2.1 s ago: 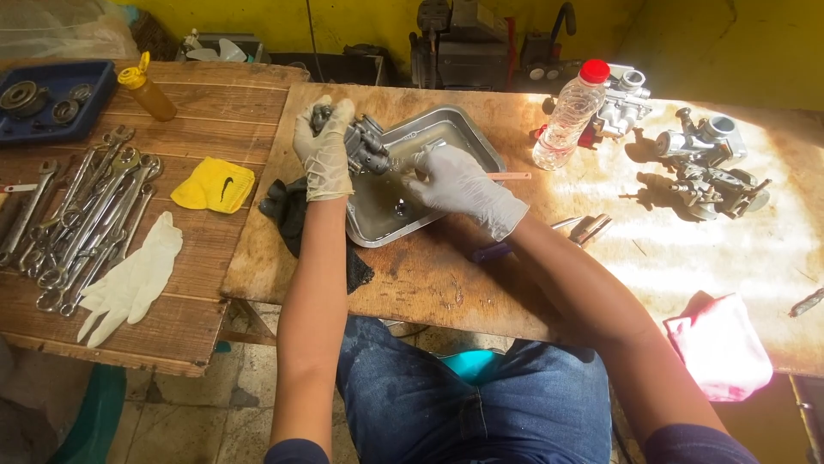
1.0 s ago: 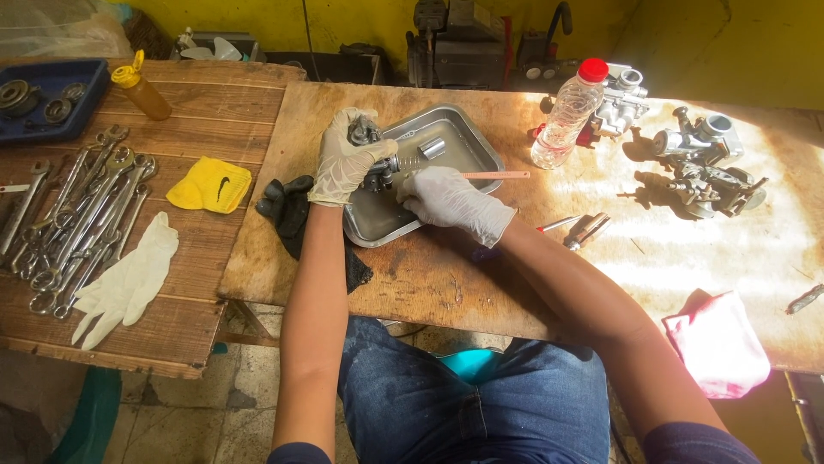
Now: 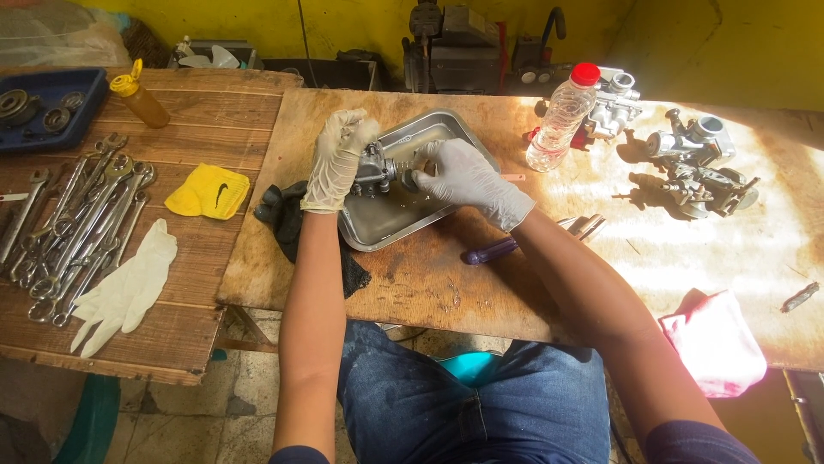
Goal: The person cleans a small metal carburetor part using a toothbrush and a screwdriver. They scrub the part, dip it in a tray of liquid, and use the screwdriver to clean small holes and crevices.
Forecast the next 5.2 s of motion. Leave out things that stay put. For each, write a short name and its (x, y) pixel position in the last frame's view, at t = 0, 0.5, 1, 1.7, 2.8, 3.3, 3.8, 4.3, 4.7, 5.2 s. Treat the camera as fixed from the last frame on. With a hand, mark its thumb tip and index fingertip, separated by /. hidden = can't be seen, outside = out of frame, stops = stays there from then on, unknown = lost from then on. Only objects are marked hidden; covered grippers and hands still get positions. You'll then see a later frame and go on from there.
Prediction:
small round metal cap: (411, 179) (418, 149) (416, 147) (419, 150) (383, 135) (382, 139) (377, 138) (356, 128) (344, 136) (381, 164)
pink toothbrush: (505, 178) hidden hidden hidden (469, 121) (471, 152) (465, 134) (464, 134) (441, 161) (497, 218)
left hand: (380, 127)/(362, 111) (359, 116)/(360, 95) (399, 136)/(363, 85) (453, 161)/(412, 106) (411, 141)/(378, 100) (400, 152)/(371, 110) (399, 141)/(368, 104) (341, 121)/(373, 109) (305, 125)/(363, 126) (344, 153)/(395, 183)
right hand: (417, 176)/(418, 174) (426, 146)/(425, 144) (428, 143)/(425, 143) (424, 142)/(424, 144) (457, 133)/(450, 127) (435, 149)/(450, 158) (448, 141)/(444, 133) (424, 139)/(416, 139) (410, 157)/(404, 156) (429, 184)/(434, 189)

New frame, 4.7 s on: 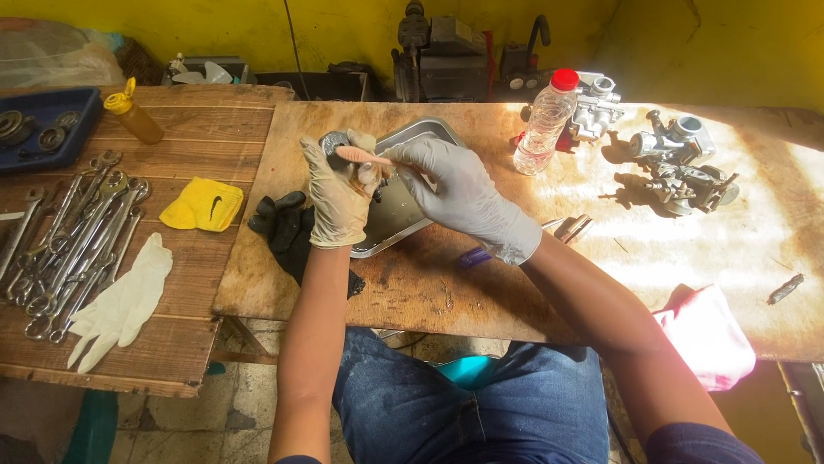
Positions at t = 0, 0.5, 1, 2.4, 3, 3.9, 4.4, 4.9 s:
small round metal cap: (335, 146) (371, 173) (401, 190) (448, 234) (443, 242) (448, 255) stops
pink toothbrush: (406, 165) (432, 191) (464, 204) (509, 220) (506, 227) (504, 235) (500, 237) (508, 231)
left hand: (296, 136)/(353, 135) (335, 163)/(385, 190) (372, 183)/(417, 209) (416, 222)/(465, 245) (423, 230)/(462, 232) (422, 238)/(455, 256) (419, 237)/(467, 238) (431, 240)/(461, 254)
right hand: (397, 164)/(392, 164) (417, 190)/(422, 194) (441, 204)/(456, 202) (479, 235)/(492, 227) (478, 237)/(497, 228) (483, 245)/(489, 247) (480, 248)/(492, 250) (489, 242)/(502, 246)

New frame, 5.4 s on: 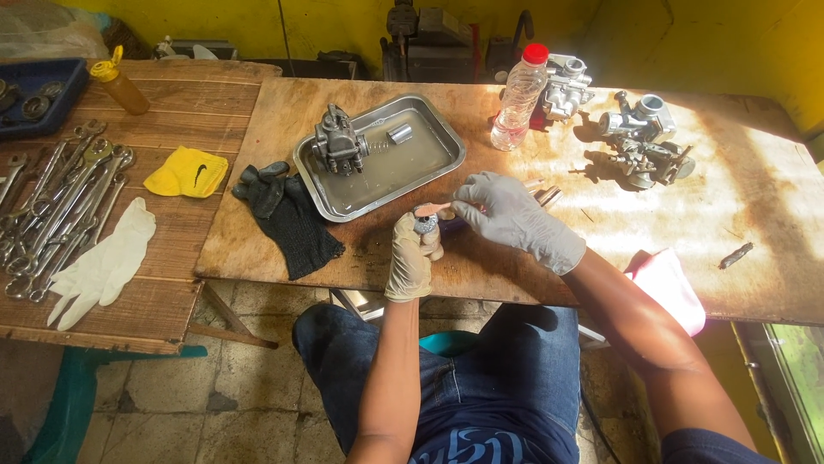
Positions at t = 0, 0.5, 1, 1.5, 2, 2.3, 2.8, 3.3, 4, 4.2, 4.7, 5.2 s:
pink toothbrush: (476, 197) (474, 194) (477, 203) (480, 197) (476, 204) (484, 177) (443, 148) (448, 156) (466, 169) (477, 170) (466, 212) (464, 209)
left hand: (415, 211)/(439, 219) (409, 209)/(435, 232) (432, 223)/(431, 224) (441, 228)/(440, 227) (442, 226)/(442, 222) (437, 233)/(434, 235) (440, 230)/(434, 234) (439, 229)/(432, 235) (438, 229)/(430, 233) (437, 229)/(433, 232) (438, 227)/(432, 225) (434, 221)/(428, 216)
right hand: (455, 208)/(464, 210) (453, 205)/(464, 210) (454, 213)/(463, 214) (457, 210)/(470, 208) (451, 212)/(466, 212) (467, 191)/(475, 192) (406, 166)/(407, 162) (429, 161)/(423, 158) (446, 175)/(444, 163) (456, 172)/(459, 163) (436, 220)/(446, 221) (436, 217)/(446, 213)

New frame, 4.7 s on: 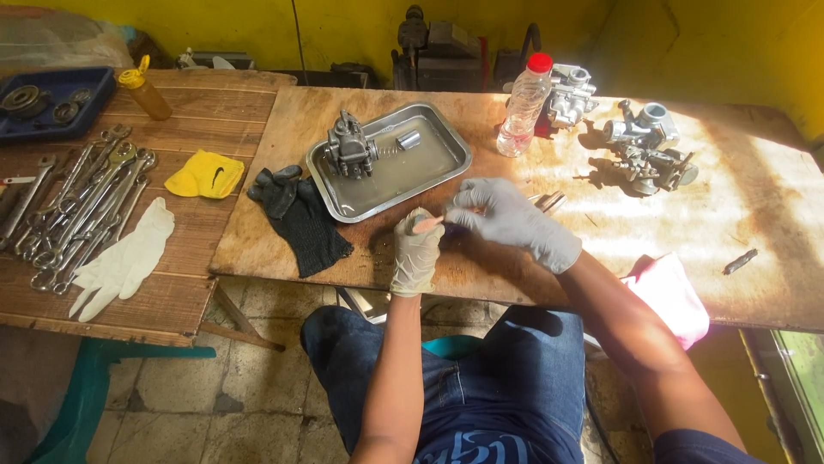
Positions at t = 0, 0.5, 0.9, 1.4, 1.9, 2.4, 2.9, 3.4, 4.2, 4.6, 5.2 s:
small round metal cap: (420, 223) (419, 222) (419, 224) (416, 226) (412, 224) (412, 228) (414, 232) (412, 234) (404, 242) stops
pink toothbrush: (471, 211) (470, 209) (468, 207) (475, 207) (468, 208) (464, 203) (478, 204) (472, 219) (468, 236) stops
left hand: (444, 229)/(439, 226) (441, 222)/(435, 218) (437, 226)/(436, 224) (445, 228)/(438, 230) (380, 206)/(433, 224) (380, 205)/(421, 234) (400, 209)/(427, 227) (407, 216)/(429, 220) (387, 228)/(393, 238) (393, 227)/(397, 236) (381, 228)/(391, 239)
right hand: (443, 219)/(452, 220) (443, 217)/(452, 213) (440, 218)/(449, 220) (445, 207)/(449, 206) (440, 216)/(449, 215) (438, 212)/(448, 213) (454, 212)/(461, 213) (447, 232)/(456, 230) (437, 248)/(447, 247) (441, 244)/(451, 243) (442, 244)/(455, 243)

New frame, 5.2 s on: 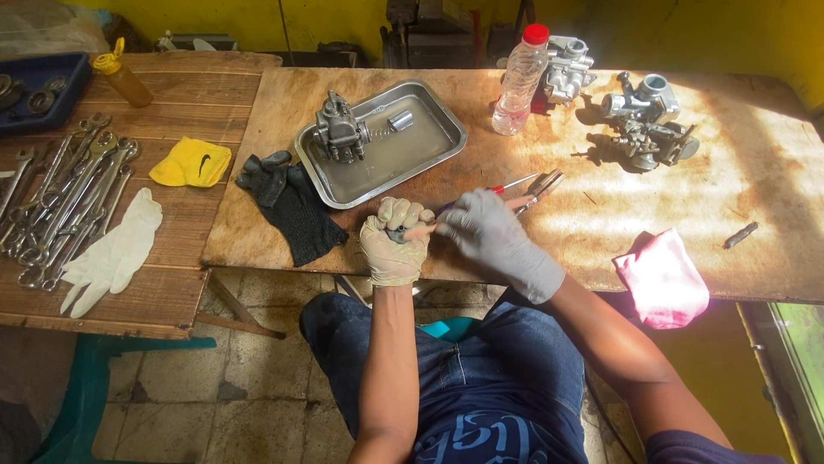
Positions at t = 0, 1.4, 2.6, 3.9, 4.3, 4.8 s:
pink toothbrush: (469, 217) (462, 148) (436, 141) stops
purple-handled screwdriver: (492, 192) (492, 192) (481, 200) (488, 183) (483, 207) (458, 217)
left hand: (377, 214)/(387, 224) (377, 219)/(380, 206) (376, 220)/(382, 208) (370, 212)/(400, 197) (363, 214)/(391, 201) (353, 218)/(381, 204)
right hand: (440, 228)/(453, 227) (448, 153)/(445, 148) (505, 193)/(493, 185) (460, 203)/(462, 190) (485, 219)/(482, 200) (469, 231)/(471, 215)

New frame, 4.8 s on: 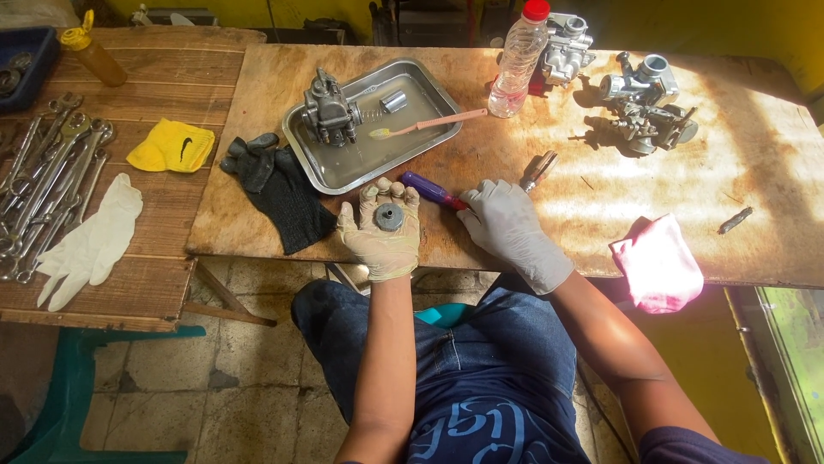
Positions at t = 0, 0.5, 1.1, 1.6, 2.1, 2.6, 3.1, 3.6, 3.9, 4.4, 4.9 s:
small round metal cap: (388, 217) (381, 216) (384, 217) (385, 219) (392, 214) (408, 180) (411, 184) (401, 202) (379, 212) (373, 220) hidden
left hand: (344, 204)/(373, 190) (336, 209)/(364, 195) (339, 207)/(367, 194) (339, 207)/(367, 196) (343, 200)/(372, 161) (313, 212)/(340, 171) (222, 209)/(241, 173) (226, 205)/(243, 168) (227, 203)/(246, 163) (232, 197)/(252, 160) (343, 107)/(354, 104)
right hand: (464, 217)/(466, 200) (458, 228)/(466, 205) (457, 221)/(454, 214) (413, 140)/(413, 133) (403, 213)/(396, 205) (423, 181)/(415, 166) (419, 185)/(433, 176) (405, 201)/(423, 194) (382, 209)/(399, 203) (380, 222)/(391, 210) (386, 222)/(386, 211)

